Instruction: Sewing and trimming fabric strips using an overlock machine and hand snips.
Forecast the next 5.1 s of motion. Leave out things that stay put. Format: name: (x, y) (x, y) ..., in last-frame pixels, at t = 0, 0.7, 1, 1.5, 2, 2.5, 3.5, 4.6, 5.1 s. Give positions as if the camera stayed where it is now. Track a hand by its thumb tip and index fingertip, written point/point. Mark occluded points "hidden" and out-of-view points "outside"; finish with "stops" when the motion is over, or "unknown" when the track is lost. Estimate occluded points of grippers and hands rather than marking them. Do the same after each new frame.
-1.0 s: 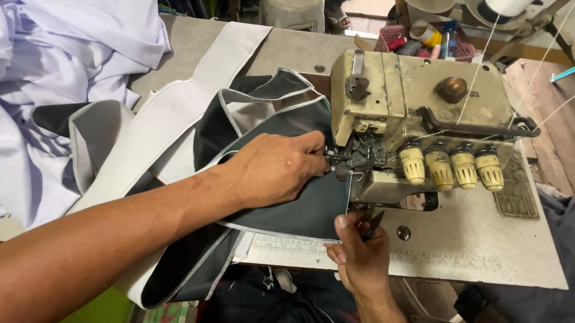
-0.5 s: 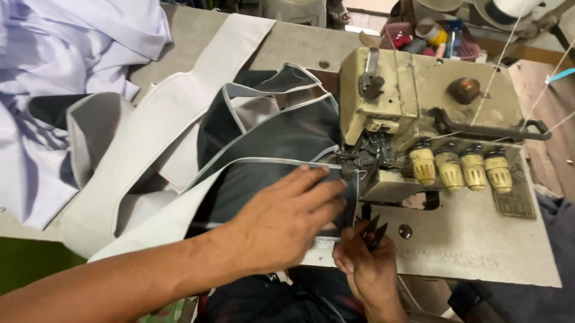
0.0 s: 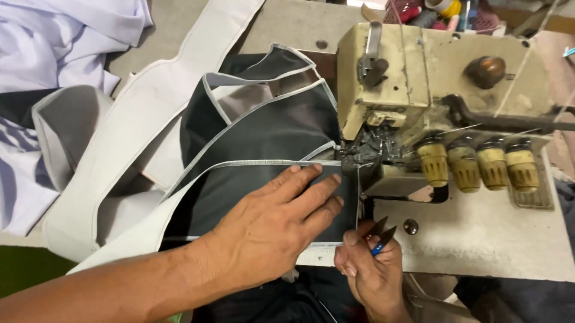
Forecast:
blue-handled thread snips: (379, 238) (388, 221) (398, 221) (410, 235) (397, 254) (372, 264) (388, 279) (368, 243) (370, 228)
dark grey and white fabric strip: (216, 197) (222, 155) (224, 123) (182, 137) stops
dark grey and white fabric strip with white end trim: (112, 144) (112, 144) (112, 144) (112, 144) (112, 144) (51, 210) (247, 306) (236, 220) (235, 216)
left hand: (308, 226)/(337, 202) (326, 194)/(331, 165) (324, 158)/(330, 132) (118, 67)/(145, 64) (60, 275)/(47, 299) (49, 285)/(51, 290) (294, 256)/(280, 270) (309, 174)/(300, 175) (309, 168)/(305, 156)
right hand: (349, 236)/(359, 250) (355, 208)/(357, 231) (368, 212)/(386, 239) (368, 234)/(366, 228) (369, 233)/(357, 248) (345, 258)/(338, 275) (337, 289)/(346, 277) (344, 239)/(358, 267) (343, 226)/(345, 257)

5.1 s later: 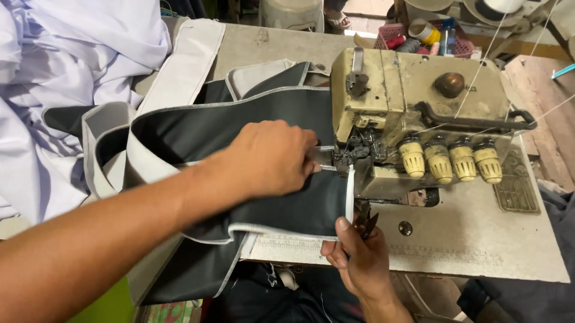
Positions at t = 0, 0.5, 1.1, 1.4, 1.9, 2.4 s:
blue-handled thread snips: (367, 225) (372, 231) (372, 235) (375, 239) (376, 226) (420, 239)
dark grey and white fabric strip with white end trim: (243, 214) (187, 215) (186, 210) (193, 229) (190, 211) (199, 150)
left hand: (309, 167)/(306, 158) (311, 213)/(334, 204) (307, 211)/(336, 204) (323, 241)/(338, 211) (308, 212)/(337, 188) (320, 142)/(327, 138)
right hand: (342, 223)/(344, 253) (345, 223)/(343, 242) (348, 225)/(341, 242) (351, 230)/(345, 258) (351, 210)/(330, 235) (396, 232)/(381, 236)

